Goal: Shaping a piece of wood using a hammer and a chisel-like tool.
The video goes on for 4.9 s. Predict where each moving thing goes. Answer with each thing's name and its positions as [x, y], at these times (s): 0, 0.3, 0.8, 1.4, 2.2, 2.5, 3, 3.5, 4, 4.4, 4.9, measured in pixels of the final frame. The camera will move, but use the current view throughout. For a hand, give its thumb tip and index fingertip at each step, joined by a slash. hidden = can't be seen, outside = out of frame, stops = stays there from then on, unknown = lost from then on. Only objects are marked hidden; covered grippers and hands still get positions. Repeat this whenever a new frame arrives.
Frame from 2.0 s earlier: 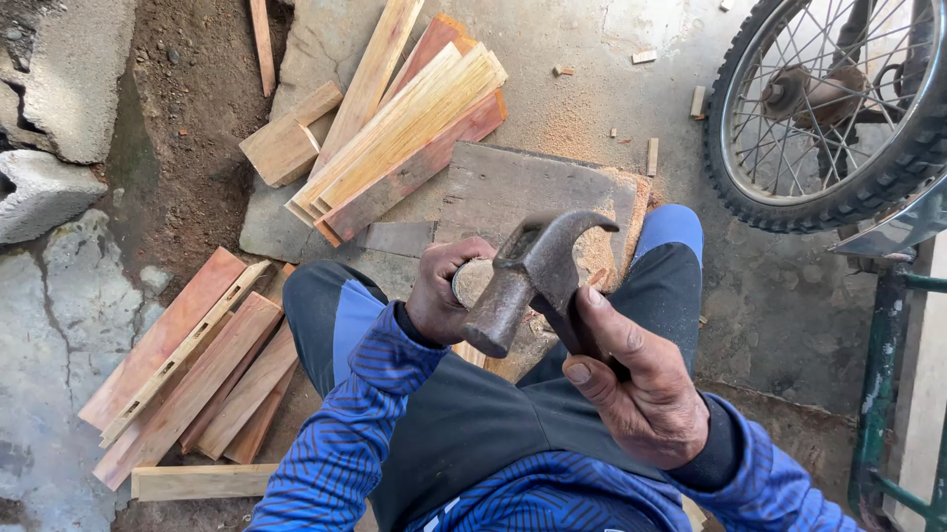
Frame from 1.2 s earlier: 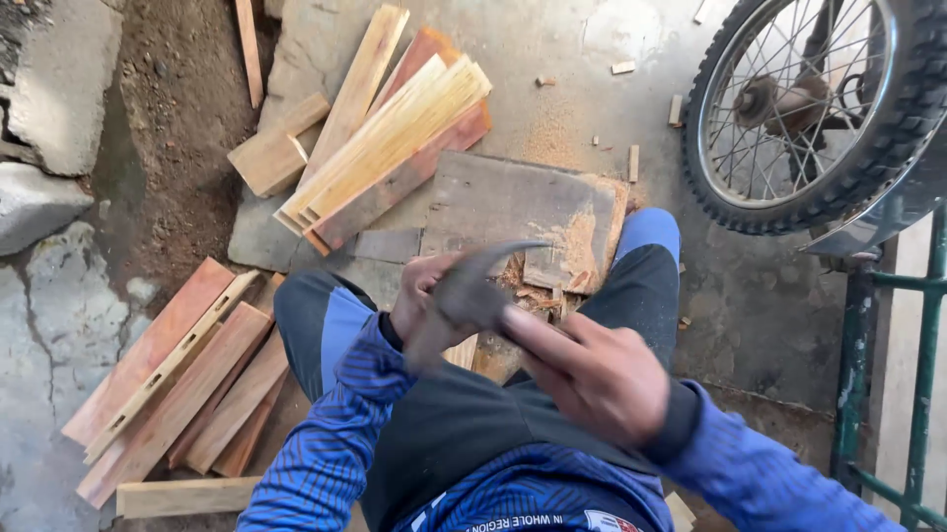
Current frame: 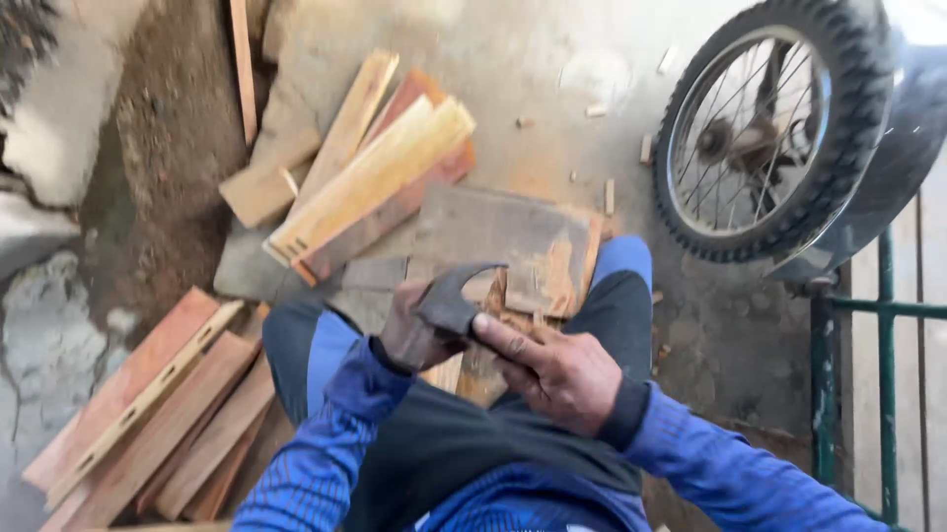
claw hammer: [462, 313] [454, 307] [479, 313] [556, 325] [539, 322] [539, 325] [536, 321] [462, 293] [471, 305] [551, 310] [552, 311]
wooden-handled chisel: [435, 301] [432, 300] [427, 298] [433, 281] [441, 292] [442, 293] [440, 294] [438, 294] [435, 294] [433, 293] [442, 294]
left hand: [478, 339]/[466, 278] [467, 345]/[465, 316] [462, 313]/[454, 283] [473, 290]/[458, 282] [479, 298]/[463, 290] [482, 299]/[467, 292] [481, 303]/[464, 294] [480, 316]/[472, 271] [463, 320]/[461, 283] [477, 302]/[463, 290] [487, 304]/[472, 290]
right hand: [508, 371]/[480, 321] [505, 363]/[482, 313] [513, 375]/[499, 317] [568, 387]/[574, 335] [556, 386]/[559, 330] [557, 387]/[559, 332] [554, 386]/[557, 328] [518, 358]/[496, 295] [514, 363]/[494, 310] [568, 378]/[568, 324] [567, 378]/[571, 321]

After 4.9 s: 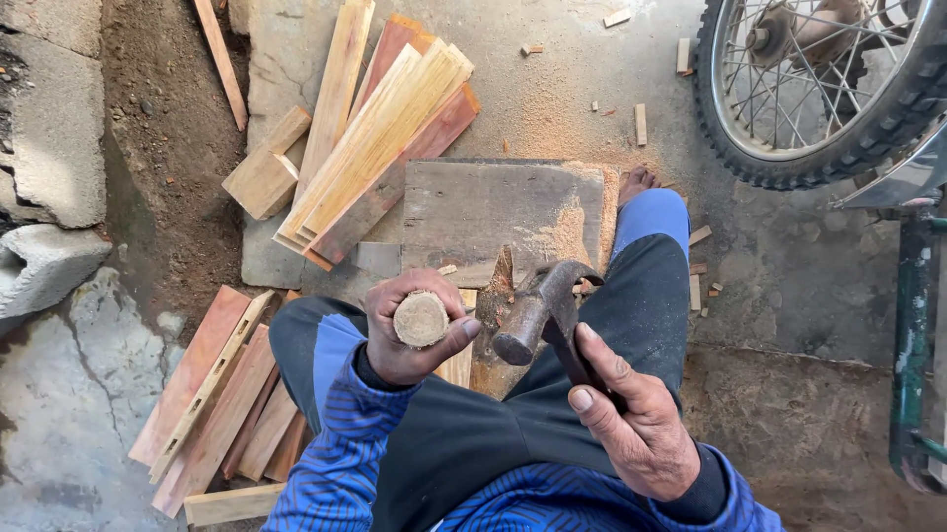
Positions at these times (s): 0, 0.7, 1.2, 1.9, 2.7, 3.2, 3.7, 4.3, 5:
claw hammer: [558, 318] [546, 322] [524, 330] [474, 326] [441, 355] [491, 347] [483, 346] [586, 315] [552, 319]
wooden-handled chisel: [420, 319] [451, 330] [447, 325] hidden hidden [445, 317] [440, 320] [432, 289] [428, 298]
left hand: [475, 324]/[456, 310] [483, 337]/[476, 320] [489, 342]/[473, 306] [486, 342]/[484, 292] [471, 326]/[465, 296] [481, 345]/[470, 312] [482, 332]/[473, 294] [480, 294]/[459, 285] [475, 302]/[452, 295]
right hand: [578, 398]/[580, 330] [573, 400]/[573, 330] [565, 415]/[556, 347] [537, 411]/[513, 342] [527, 438]/[500, 369] [528, 409]/[502, 361] [527, 415]/[507, 360] [604, 389]/[609, 329] [578, 390]/[577, 326]

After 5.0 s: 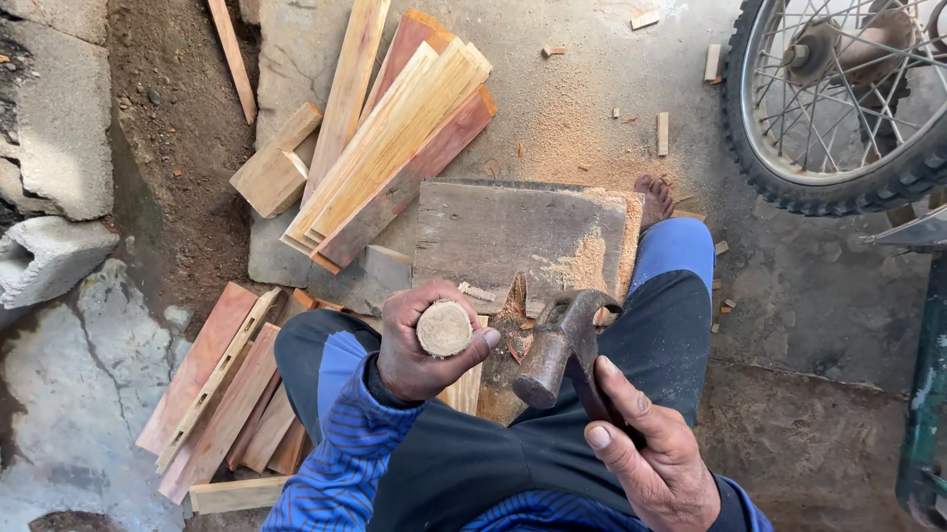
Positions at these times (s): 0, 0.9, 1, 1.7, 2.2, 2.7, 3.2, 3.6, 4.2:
claw hammer: [574, 355] [456, 369] [452, 365] [491, 357] [587, 358] [552, 347] [439, 359] [430, 365] [577, 352]
wooden-handled chisel: [444, 330] hidden hidden [381, 296] [438, 331] [436, 335] [445, 341] [452, 345] [464, 352]
left hand: [493, 336]/[469, 327] [484, 357]/[473, 330] [483, 369]/[475, 324] [439, 288]/[411, 280] [490, 335]/[468, 322] [486, 339]/[460, 330] [482, 355]/[466, 325] [460, 358]/[459, 315] [512, 344]/[491, 334]
right hand: [597, 433]/[600, 365] [535, 435]/[501, 382] [529, 439]/[493, 384] [550, 434]/[528, 372] [611, 436]/[616, 375] [585, 432]/[583, 362] [524, 429]/[484, 368] [516, 435]/[470, 380] [601, 434]/[603, 369]

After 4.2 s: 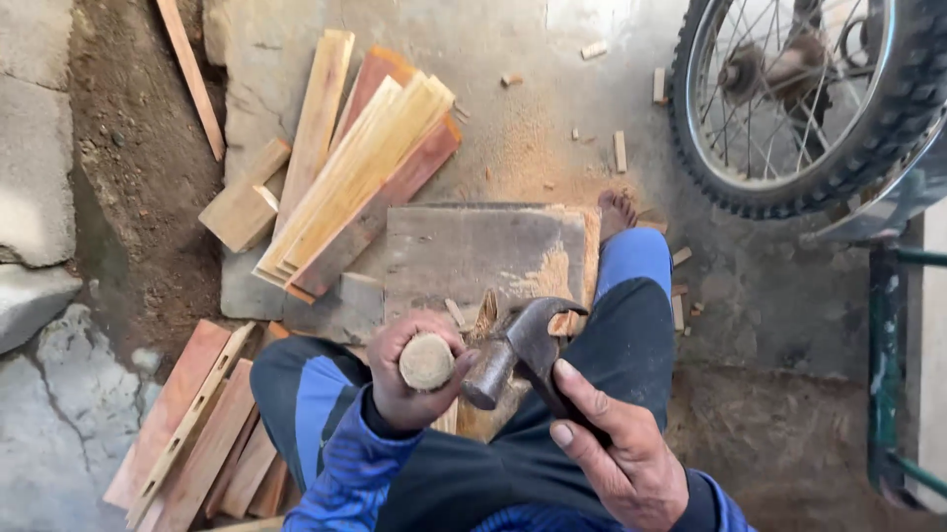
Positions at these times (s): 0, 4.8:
claw hammer: [536, 355] [602, 305]
wooden-handled chisel: [426, 362] [602, 352]
right hand: [564, 432]/[560, 368] [609, 321]/[570, 319]

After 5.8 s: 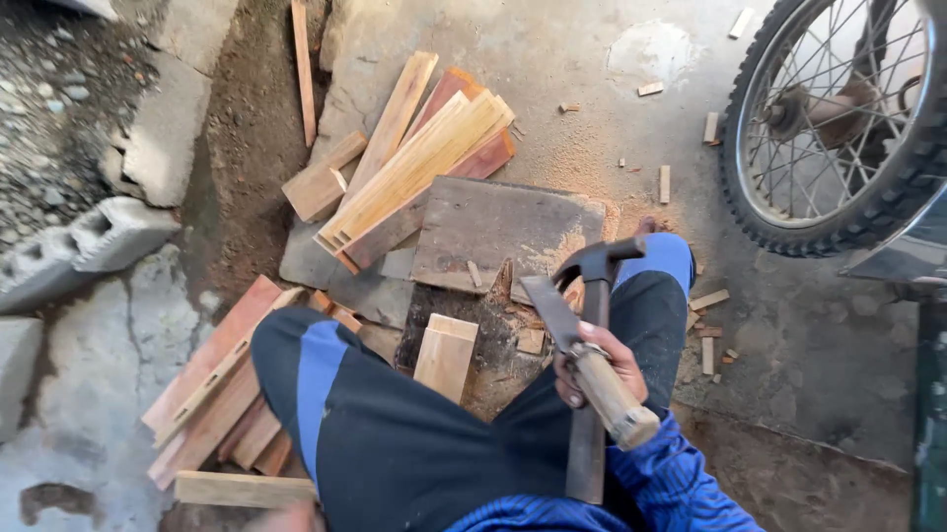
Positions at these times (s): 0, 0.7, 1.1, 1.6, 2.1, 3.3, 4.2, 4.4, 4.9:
claw hammer: [595, 325] [547, 314] [581, 332] [585, 328] [586, 328] [503, 320] [465, 326] [460, 324] [440, 379]
wooden-handled chisel: [595, 372] [414, 300] [414, 306] [415, 309] [430, 313] [417, 326] [414, 330] stops
left hand: [315, 514]/[309, 490] [460, 336]/[439, 305] [453, 328]/[435, 311] [454, 328]/[435, 315] [464, 334]/[445, 315] [453, 344]/[438, 326] [441, 348]/[434, 322] [444, 349]/[439, 320] [439, 351]/[433, 325]
right hand: [594, 327]/[573, 356] [512, 332]/[521, 332] [528, 369]/[544, 360] [531, 365]/[549, 354] [531, 369]/[551, 354] [505, 380]/[507, 374] [480, 394]/[497, 357] [477, 393]/[494, 352] [462, 432]/[478, 381]

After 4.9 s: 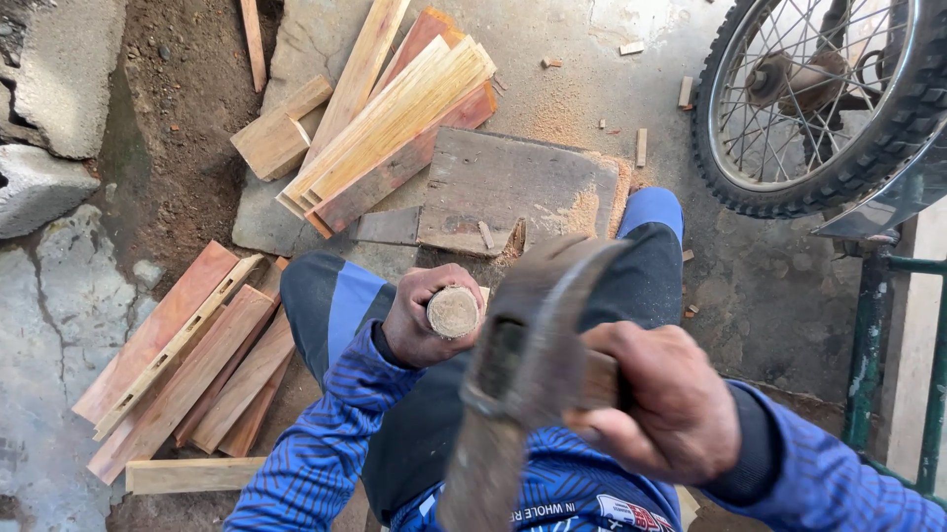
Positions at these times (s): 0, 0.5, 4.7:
claw hammer: [540, 362] [482, 359] [698, 362]
wooden-handled chisel: [453, 312] [442, 301] [545, 341]
left hand: [481, 328]/[472, 300] [469, 303]/[475, 292] [569, 354]/[543, 327]
right hand: [584, 418]/[579, 361] [545, 428]/[553, 370] [714, 395]/[711, 354]

